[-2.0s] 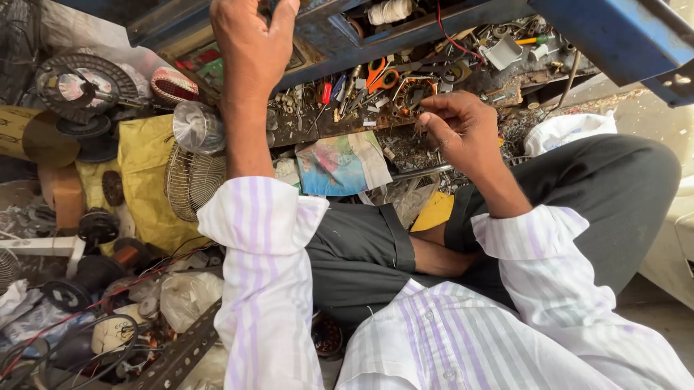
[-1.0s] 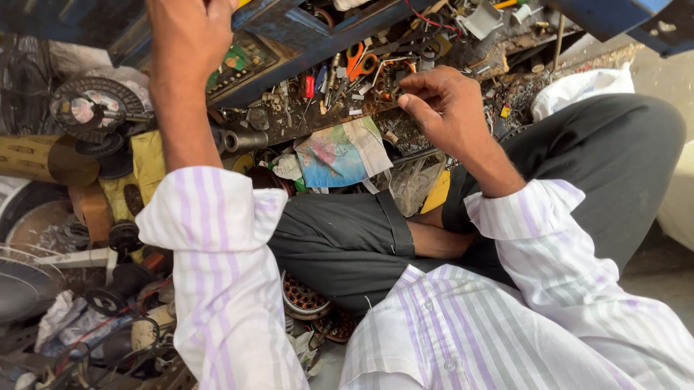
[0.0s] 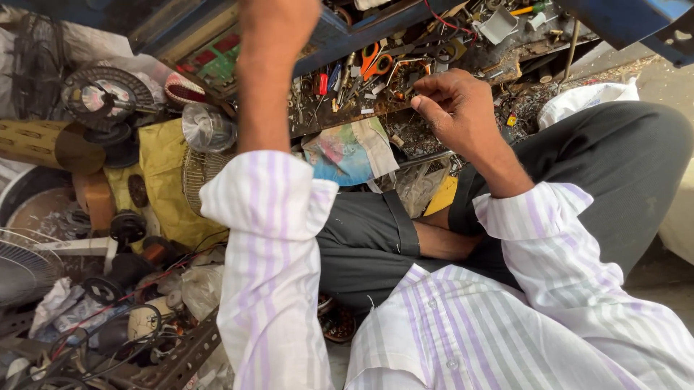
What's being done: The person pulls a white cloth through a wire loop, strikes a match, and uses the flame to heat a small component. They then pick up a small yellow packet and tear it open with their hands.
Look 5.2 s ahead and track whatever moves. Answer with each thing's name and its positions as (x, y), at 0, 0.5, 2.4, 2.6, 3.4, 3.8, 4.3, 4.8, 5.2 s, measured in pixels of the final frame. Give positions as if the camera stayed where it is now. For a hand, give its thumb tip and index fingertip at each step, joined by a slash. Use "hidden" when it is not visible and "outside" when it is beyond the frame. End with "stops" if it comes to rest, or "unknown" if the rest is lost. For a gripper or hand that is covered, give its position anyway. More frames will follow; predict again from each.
small yellow and orange matchbox: hidden hidden hidden hidden hidden (242, 37) (299, 100) (293, 42) outside
right hand: (416, 99)/(420, 86) (419, 99)/(422, 85) (418, 98)/(423, 85) (420, 97)/(425, 83) (419, 97)/(422, 83) (427, 94)/(431, 81) (427, 90)/(431, 79) (429, 95)/(433, 81) (433, 93)/(438, 75)

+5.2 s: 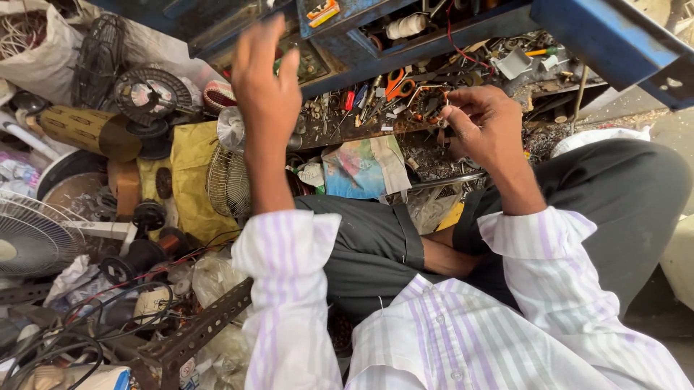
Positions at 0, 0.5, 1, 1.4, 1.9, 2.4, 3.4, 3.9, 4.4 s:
left hand: (296, 57)/(286, 34) (399, 195)/(393, 172) (411, 125)/(401, 104) (406, 118)/(392, 97) (401, 113)/(397, 103) (398, 109)/(395, 107) (411, 122)/(409, 113) (418, 131)/(422, 120) (395, 142)/(400, 131)
right hand: (446, 110)/(452, 94) (456, 88)/(462, 77) (461, 113)/(469, 101) (483, 101)/(469, 88) (481, 90)/(480, 84) (506, 92)/(505, 95) (474, 123)/(478, 118) unknown

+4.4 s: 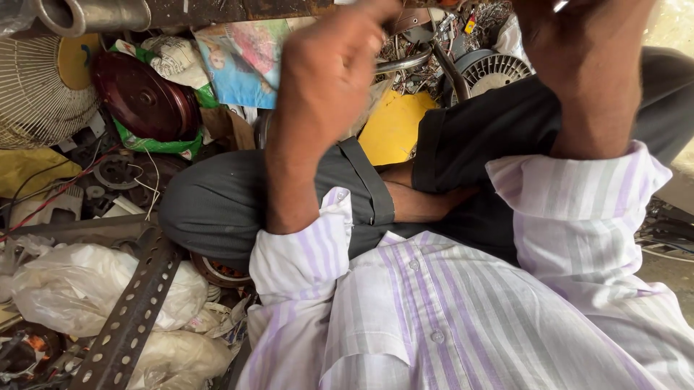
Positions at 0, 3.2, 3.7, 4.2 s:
left hand: (382, 46)/(400, 26) outside outside outside

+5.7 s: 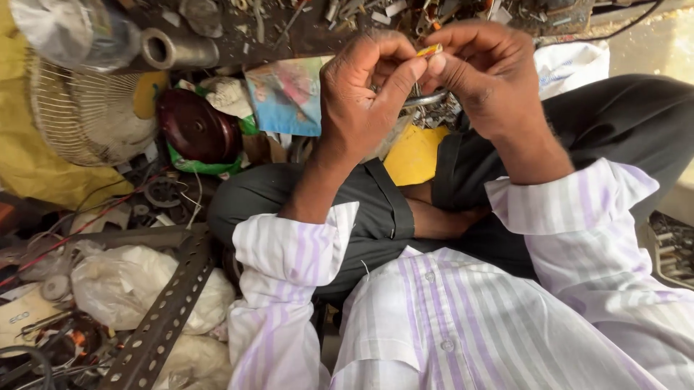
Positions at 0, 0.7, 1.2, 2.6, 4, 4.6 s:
left hand: (421, 63)/(412, 56) (425, 67)/(418, 56) (421, 65)/(422, 56) (418, 61)/(418, 46) (420, 56)/(416, 42) (428, 59)/(427, 32)
right hand: (434, 65)/(431, 44) (437, 63)/(430, 50) (445, 59)/(437, 43) (431, 58)/(432, 54) (442, 49)/(442, 42) (437, 50)/(442, 36)

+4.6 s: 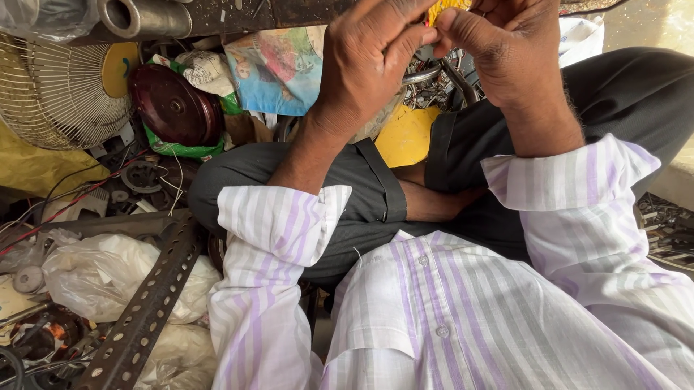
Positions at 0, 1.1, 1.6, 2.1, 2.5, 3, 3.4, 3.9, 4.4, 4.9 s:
small yellow packet: (445, 10) (432, 7) (441, 16) (437, 19) (417, 6) (418, 8) (422, 13) (418, 12) (426, 15) (416, 7)
left hand: (433, 26)/outside (423, 19)/outside (438, 30)/(445, 2) (435, 26)/(438, 1) (415, 8)/(415, 2) (421, 13)/outside (424, 15)/outside (423, 15)/outside (427, 21)/outside (419, 9)/(416, 5)
right hand: (443, 16)/outside (450, 17)/(450, 5) (435, 17)/(442, 16) (451, 22)/(446, 10) (434, 16)/(447, 10) (439, 7)/(439, 1) (444, 13)/outside (448, 14)/outside (449, 21)/(443, 5) (461, 4)/(451, 11)

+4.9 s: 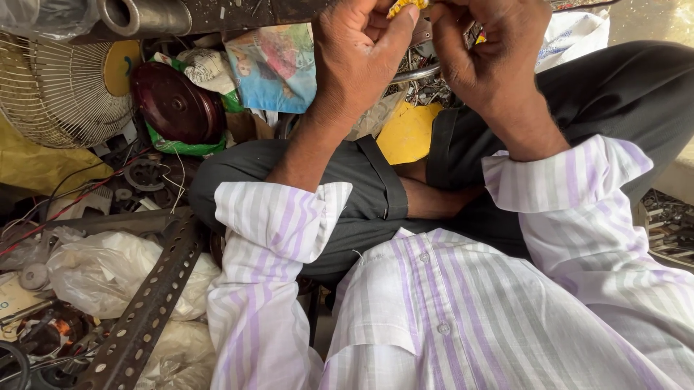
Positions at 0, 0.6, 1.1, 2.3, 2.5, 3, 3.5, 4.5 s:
small yellow packet: (408, 7) (419, 13) (420, 15) (428, 8) (428, 5) (433, 4) (433, 4) (440, 5)
left hand: (411, 8)/(408, 4) (422, 22)/outside (422, 23)/(422, 2) (418, 10)/outside (418, 8)/outside (427, 10)/outside (422, 11)/outside (416, 2)/outside
right hand: (452, 2)/(442, 9) (450, 18)/(441, 2) (455, 22)/outside outside/(442, 6) (449, 4)/outside outside (445, 4)/outside (426, 20)/(431, 19)

